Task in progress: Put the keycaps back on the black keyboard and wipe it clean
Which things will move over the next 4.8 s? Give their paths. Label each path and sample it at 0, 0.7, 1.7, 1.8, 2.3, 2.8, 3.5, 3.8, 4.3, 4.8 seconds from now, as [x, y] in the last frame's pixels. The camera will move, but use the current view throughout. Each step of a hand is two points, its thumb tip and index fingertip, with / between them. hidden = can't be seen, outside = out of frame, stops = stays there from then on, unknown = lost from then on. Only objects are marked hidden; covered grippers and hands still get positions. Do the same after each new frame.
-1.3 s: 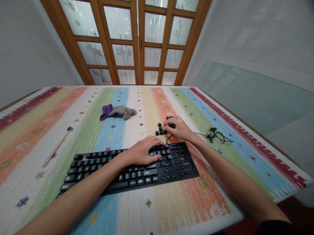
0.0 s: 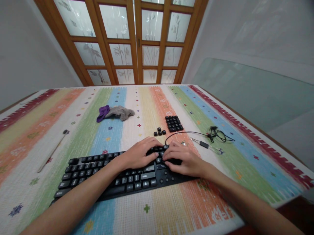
black arrow keycap: [164, 132] [164, 132] [164, 132] [164, 132] [164, 132] [164, 132] [164, 132] [163, 133] [163, 131] [167, 148]
left hand: [159, 154]/[165, 150] [161, 159]/[164, 150] [162, 159]/[166, 149] [163, 160]/[166, 149] [164, 161]/[166, 150] [162, 160]/[165, 147] [162, 160]/[164, 147] [161, 155]/[163, 148] [161, 154]/[164, 150] [159, 150]/[161, 145]
right hand: [167, 162]/[164, 163] [167, 162]/[163, 163] [167, 162]/[165, 164] [167, 162]/[165, 165] [167, 162]/[164, 165] [166, 162]/[164, 165] [168, 147]/[166, 150] [166, 135]/[164, 134] [164, 133]/[161, 131] [170, 151]/[167, 147]

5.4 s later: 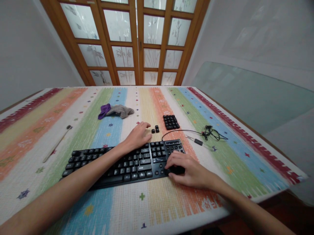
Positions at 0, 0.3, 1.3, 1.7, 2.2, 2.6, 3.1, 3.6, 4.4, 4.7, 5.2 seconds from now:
black arrow keycap: [156, 127] [156, 127] [156, 127] [156, 127] [156, 127] [156, 127] [156, 127] [157, 127] [159, 133] [162, 157] [162, 164]
black arrow keycap: [153, 131] [153, 131] [153, 131] [153, 131] [153, 131] [153, 131] [153, 131] [153, 131] [153, 131] [153, 131] [157, 139]
left hand: [150, 135]/[151, 128] [150, 134]/[151, 130] [150, 133]/[151, 132] [150, 133]/[151, 132] [150, 133]/[151, 132] [150, 133]/[151, 132] [150, 133]/[152, 129] [151, 134]/[155, 132] [152, 134]/[153, 135] [153, 133]/[153, 133] [156, 141]/[157, 139]
right hand: [172, 174]/[167, 172] [172, 173]/[168, 174] [171, 173]/[172, 177] [171, 173]/[171, 179] [168, 172]/[172, 182] [168, 171]/[170, 181] [168, 130]/[165, 131] [159, 127]/[157, 127] [162, 134]/[161, 134] [166, 158]/[163, 158] [166, 168]/[163, 169]

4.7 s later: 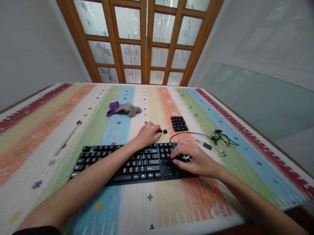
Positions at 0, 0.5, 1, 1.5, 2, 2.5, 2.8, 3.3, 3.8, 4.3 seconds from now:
black arrow keycap: [171, 159] [171, 166] [172, 167] [172, 164] [173, 164] [173, 164] [173, 164] [172, 166] stops
black arrow keycap: [160, 131] [166, 140] [166, 174] [166, 174] [166, 175] [166, 175] [167, 175] [167, 170] stops
left hand: [161, 134]/[161, 133] [165, 142]/[166, 140] [166, 177]/[167, 176] [167, 177]/[168, 177] [167, 177]/[164, 182] [166, 178]/[165, 181] [167, 179]/[167, 181] [167, 174]/[170, 171] [168, 169]/[170, 169] [168, 168]/[169, 170]
right hand: [175, 160]/[172, 160] [175, 170]/[171, 171] [175, 170]/[170, 170] [176, 166]/[171, 167] [177, 166]/[173, 166] [177, 166]/[173, 166] [177, 166]/[173, 166] [175, 169]/[171, 169] [174, 170]/[171, 173] [174, 171]/[173, 175]

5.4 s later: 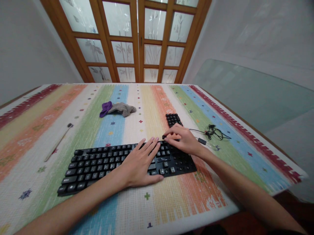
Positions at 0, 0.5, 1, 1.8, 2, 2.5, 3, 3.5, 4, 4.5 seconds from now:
black arrow keycap: [164, 136] [168, 172] stops
left hand: [163, 179]/[162, 145] [163, 179]/[162, 145] [163, 179]/[162, 146] [163, 179]/[163, 146] [163, 179]/[162, 146] [163, 178]/[162, 146] [168, 174]/[167, 170] [167, 174]/[161, 179] [165, 170]/[162, 170] [163, 135]/[162, 136]
right hand: [166, 139]/[165, 138] [171, 177]/[167, 177] [172, 176]/[167, 175] [172, 175]/[169, 178] [171, 174]/[169, 177] [171, 174]/[170, 178] [173, 175]/[168, 174] [172, 176]/[170, 179] [181, 167]/[176, 167] [185, 147]/[182, 150]

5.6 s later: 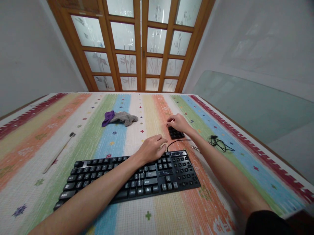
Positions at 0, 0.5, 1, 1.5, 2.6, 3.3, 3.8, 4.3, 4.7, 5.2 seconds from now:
black numpad keycap: [168, 125] [176, 145] [174, 159] stops
black numpad keycap: [172, 125] [172, 125] [172, 125] [172, 125] [172, 125] [172, 125] [172, 125] [172, 125] [171, 124] [182, 141]
left hand: [165, 145]/[167, 145] [167, 148]/[168, 150] [170, 152]/[169, 154] [175, 162]/[172, 161] [175, 161]/[174, 162] [175, 160]/[174, 163] [175, 160]/[170, 163] [172, 154]/[170, 158] [172, 155]/[169, 159] [175, 157]/[172, 157]
right hand: [168, 123]/[167, 124] [177, 145]/[176, 143] [177, 162]/[176, 161] [179, 161]/[176, 161] [179, 159]/[178, 160] [178, 159]/[177, 161] [179, 151]/[178, 152] [174, 125]/[172, 125] [171, 123]/[170, 124] [185, 142]/[184, 139]

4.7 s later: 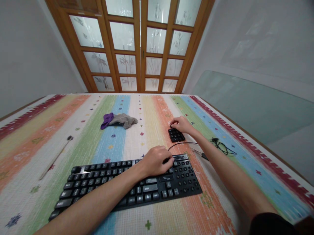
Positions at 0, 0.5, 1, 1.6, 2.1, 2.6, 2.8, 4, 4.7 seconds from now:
black numpad keycap: [171, 127] [184, 145] [185, 159] [180, 160] [181, 161] stops
left hand: [173, 159]/[169, 164] [176, 162]/[173, 161] [177, 165]/[175, 164] [178, 164]/[179, 162] [180, 165]/[180, 163] [180, 166]/[180, 164] [180, 166]/[179, 165] [181, 167]/[177, 168] [175, 163]/[179, 163]
right hand: [172, 125]/[170, 126] [186, 146]/[185, 143] [186, 163]/[184, 158] [182, 165]/[179, 163] [183, 164]/[179, 162] [183, 164]/[179, 164] [183, 164]/[178, 164] [182, 164]/[179, 162] [187, 148]/[183, 149]

